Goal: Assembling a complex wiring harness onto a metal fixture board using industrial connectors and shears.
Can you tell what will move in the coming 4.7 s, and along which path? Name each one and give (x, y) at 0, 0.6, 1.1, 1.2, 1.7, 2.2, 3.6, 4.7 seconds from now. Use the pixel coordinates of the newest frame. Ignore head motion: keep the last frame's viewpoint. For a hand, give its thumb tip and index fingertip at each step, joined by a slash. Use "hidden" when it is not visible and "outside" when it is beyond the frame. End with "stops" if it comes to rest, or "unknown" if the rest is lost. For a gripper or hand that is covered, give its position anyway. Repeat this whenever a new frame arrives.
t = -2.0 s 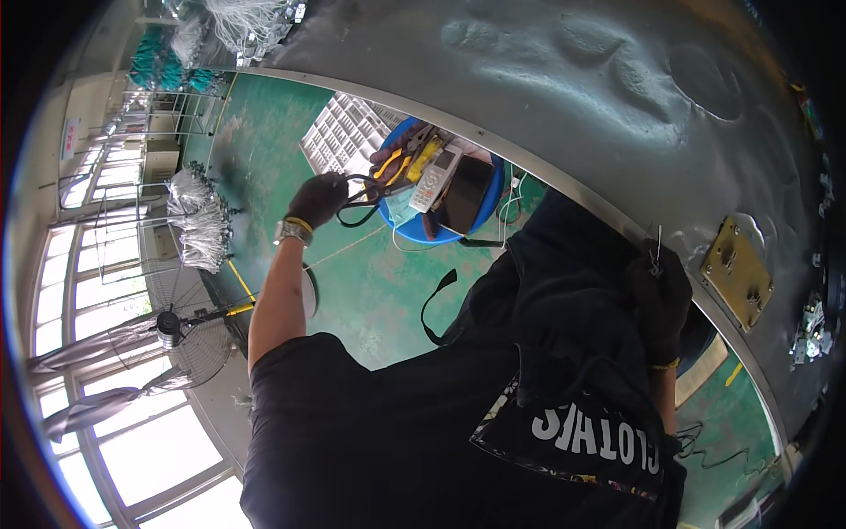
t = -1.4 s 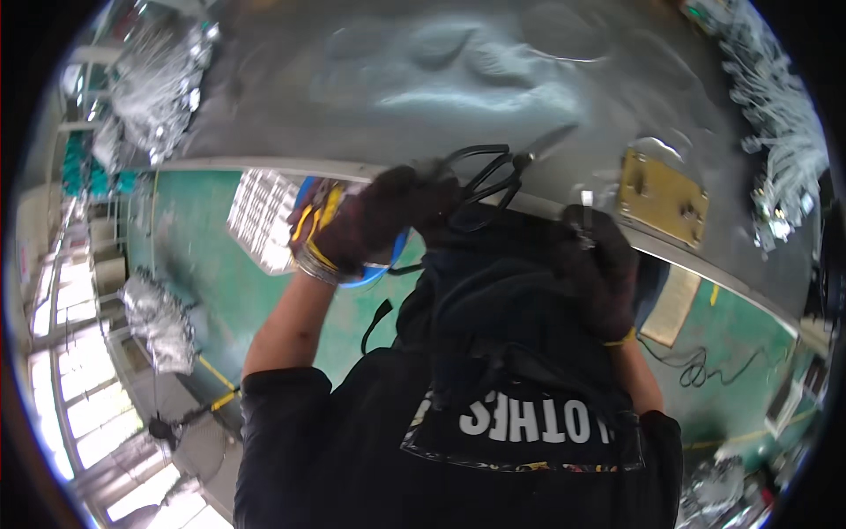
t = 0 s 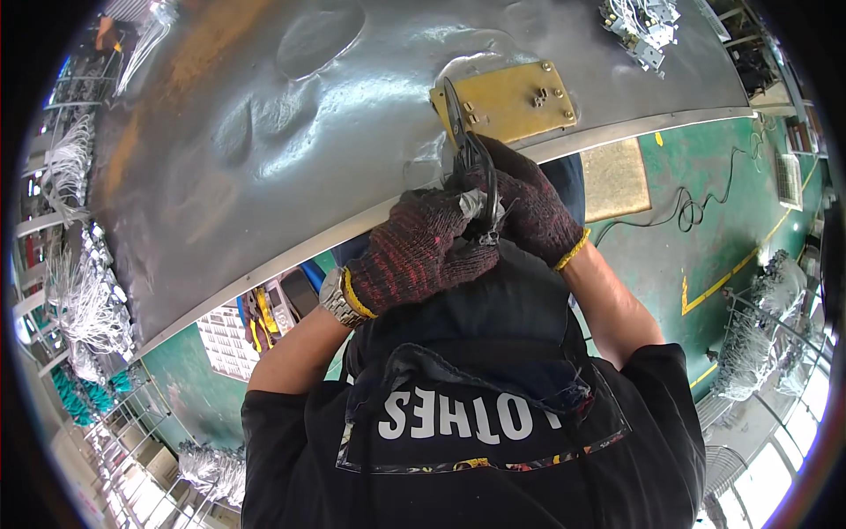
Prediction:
black-handled shears: (467, 148) (519, 140) (552, 223) (527, 212) (507, 205) (502, 207) (502, 213) (497, 217)
small metal pick tool: (492, 230) (490, 239) (437, 169) (436, 162) stops
left hand: (491, 269)/(490, 204) (486, 260)/(490, 216) (442, 207)/(406, 143) (443, 201)/(400, 133) (442, 195)/(392, 122) (446, 196)/(395, 118) (439, 198)/(398, 119) (440, 186)/(401, 116)
right hand: (473, 188)/(462, 145) (482, 178)/(494, 121) (524, 224)/(543, 158) (515, 245)/(525, 179) (502, 252)/(506, 182) (497, 253)/(504, 184) (500, 245)/(508, 187) (490, 259)/(501, 197)

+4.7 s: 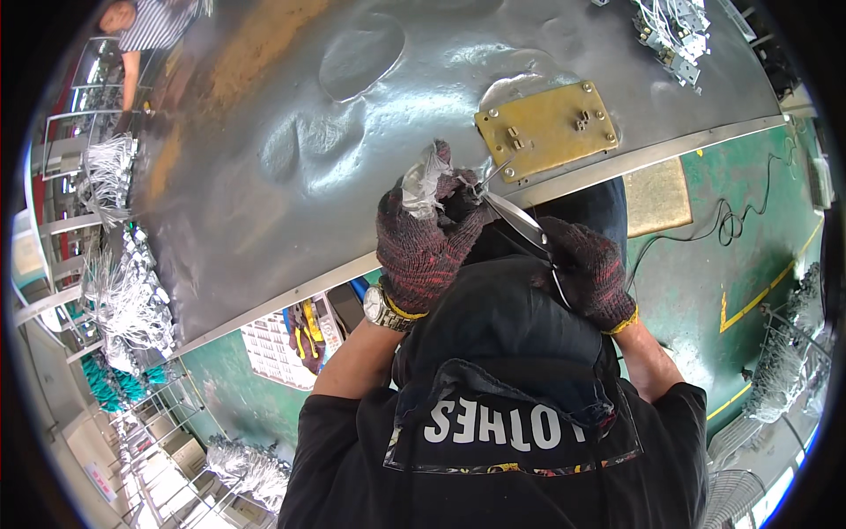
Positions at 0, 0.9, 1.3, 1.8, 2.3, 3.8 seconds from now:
black-handled shears: (541, 241) (533, 246) (543, 246) (554, 162) (612, 189) (584, 238)
small metal pick tool: (484, 184) (483, 188) (481, 184) (503, 192) (513, 198) hidden
left hand: (485, 213)/(446, 144) (483, 214)/(453, 154) (477, 207)/(447, 151) (499, 220)/(474, 158) (504, 213)/(477, 142) (498, 226)/(503, 233)
right hand: (532, 282)/(544, 221) (532, 279)/(536, 227) (539, 270)/(533, 231) (505, 208)/(529, 148) (562, 213)/(585, 167) (571, 225)/(586, 188)

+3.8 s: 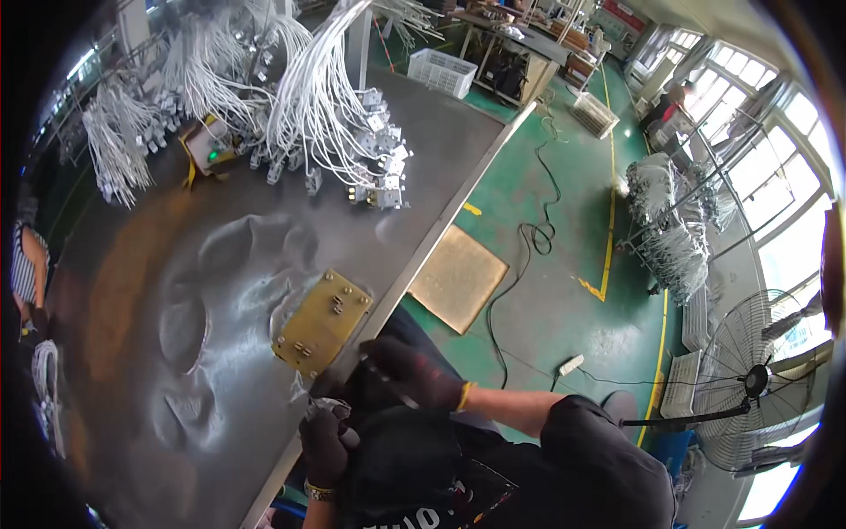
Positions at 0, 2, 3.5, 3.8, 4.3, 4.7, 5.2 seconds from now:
black-handled shears: (386, 380) (275, 449) outside outside outside outside outside
small metal pick tool: hidden hidden (274, 384) (277, 390) (283, 393) (282, 399) (288, 399)
left hand: (329, 414)/(337, 415) (291, 458)/(271, 441) outside outside outside outside outside
right hand: (371, 379)/(363, 348) (304, 453)/(285, 430) (290, 404)/(278, 399) (298, 406)/(282, 407) (303, 414)/(287, 410) (305, 420)/(292, 415) (310, 421)/(298, 418)

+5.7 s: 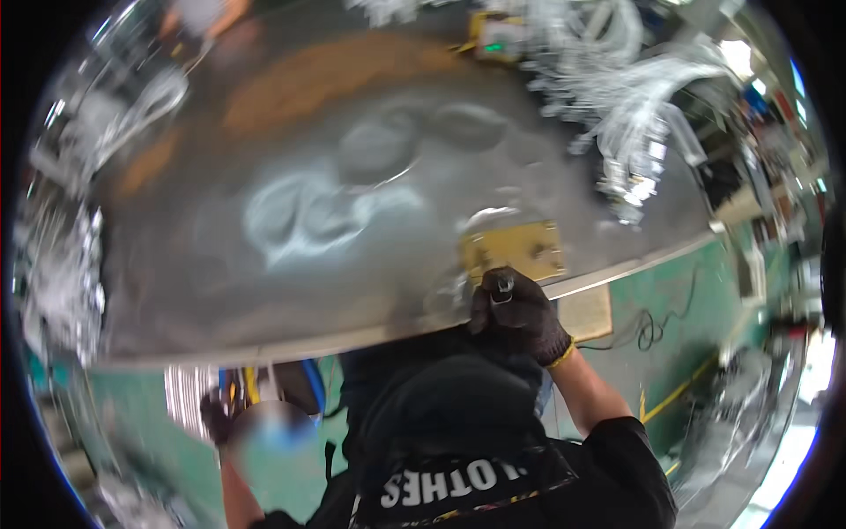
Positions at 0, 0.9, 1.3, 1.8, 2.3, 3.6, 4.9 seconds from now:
small metal pick tool: (504, 287) hidden hidden (692, 145) hidden hidden hidden
tied white wire bundle with brackets: (628, 132) (628, 132) (639, 95) (669, 101) (693, 217) (683, 211) (696, 276)
loose white wire bundle with connectors: (632, 165) (632, 165) (632, 165) (637, 152) (645, 84) (671, 137) (647, 108)
left hand: (239, 404)/(217, 391) (539, 228)/(554, 160) (652, 120)/(632, 69) (689, 130)/(670, 80) (664, 46)/(639, 32) (683, 109)/(666, 88) (640, 169)/(649, 145)
right hand: (500, 312)/(497, 290) (685, 82)/(677, 74) (663, 88)/(659, 80) (674, 129)/(673, 117) (758, 212)/(740, 187) (729, 216)/(726, 198) (738, 265)/(747, 240)

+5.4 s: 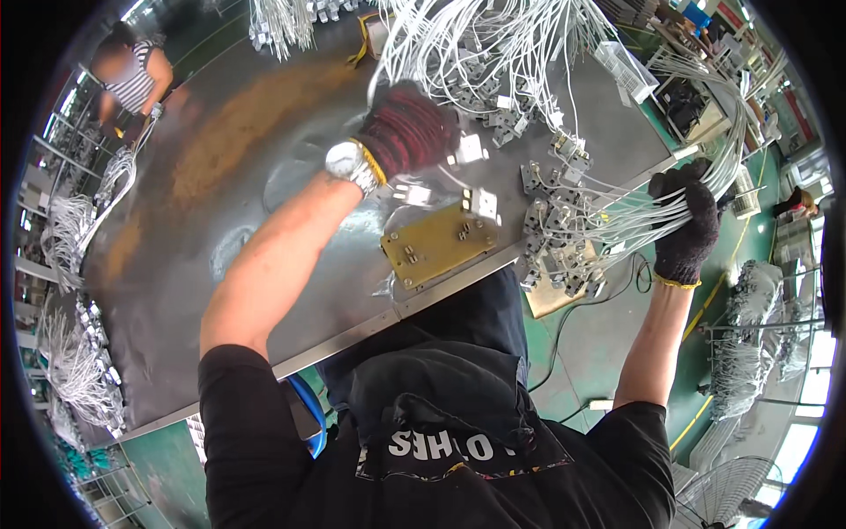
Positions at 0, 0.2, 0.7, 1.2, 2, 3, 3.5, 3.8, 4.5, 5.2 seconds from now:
small metal pick tool: hidden (710, 198) hidden hidden hidden hidden hidden (399, 113) outside (520, 17)
tied white wire bundle with brackets: (641, 218) (641, 232) (653, 272) (642, 311) (618, 267) (86, 452) (64, 372) (132, 246) (158, 284) (213, 246)
loose white wire bundle with connectors: (469, 66) (473, 63) (491, 66) (501, 82) (501, 82) (553, 64) stops
left hand: (451, 134)/(435, 133) (449, 113)/(437, 114) (530, 158)/(519, 142) (556, 190)/(550, 173) (460, 170)/(442, 174) (385, 280)/(331, 220) (305, 300)/(299, 239) (305, 302)/(282, 250) (241, 319)/(241, 297) (209, 213)/(223, 214)
right hand: (691, 194)/(689, 160) (652, 210)/(656, 172) (694, 260)/(696, 221) (712, 278)/(703, 213) (698, 221)/(688, 160) (421, 151)/(407, 103) (415, 103)/(402, 91) (407, 118)/(394, 103) outside (478, 58)/(473, 39)

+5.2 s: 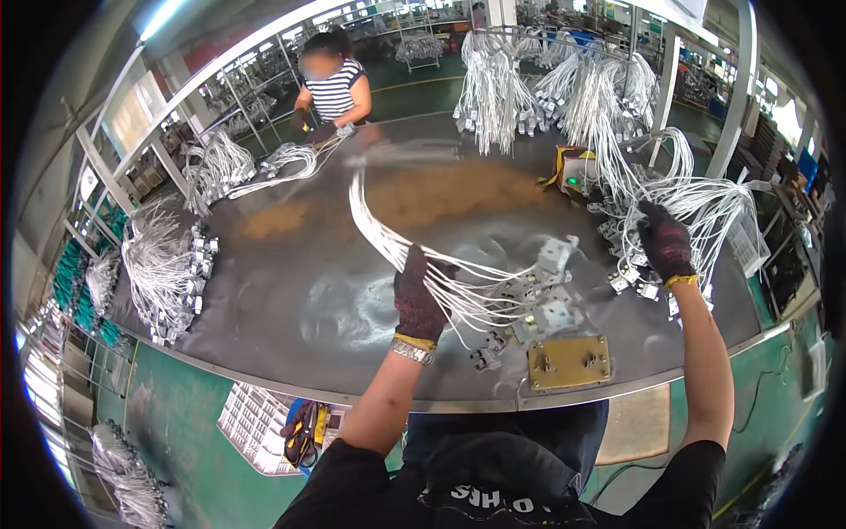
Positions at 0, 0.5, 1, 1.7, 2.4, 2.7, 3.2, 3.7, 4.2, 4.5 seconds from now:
small metal pick tool: (676, 191) (669, 227) (608, 331) (581, 367) (584, 372) (563, 372) (595, 351) (569, 355) (563, 369) (584, 362)
tied white wire bundle with brackets: (443, 284) (440, 294) (454, 291) (500, 296) stops
small metal bracket: hidden hidden hidden (517, 359) (517, 359) (523, 355) (558, 352) (550, 351) (562, 351) (562, 356)
left hand: (412, 253)/(420, 260) (437, 300)/(411, 282) (529, 299)/(517, 268) (536, 338)/(533, 304) (541, 343)/(542, 296) (510, 357)/(518, 340) (554, 371)/(556, 338) (551, 358)/(551, 337) (557, 371)/(561, 353) (558, 376)/(564, 356)
right hand: (642, 223)/(642, 204) (670, 239)/(673, 226) (609, 343)/(604, 337) (569, 374)/(568, 361) (566, 386)/(567, 376) (547, 384)/(546, 370) (572, 358)/(571, 354) (559, 364)/(564, 355) (553, 376)/(558, 362) (586, 383)/(585, 361)

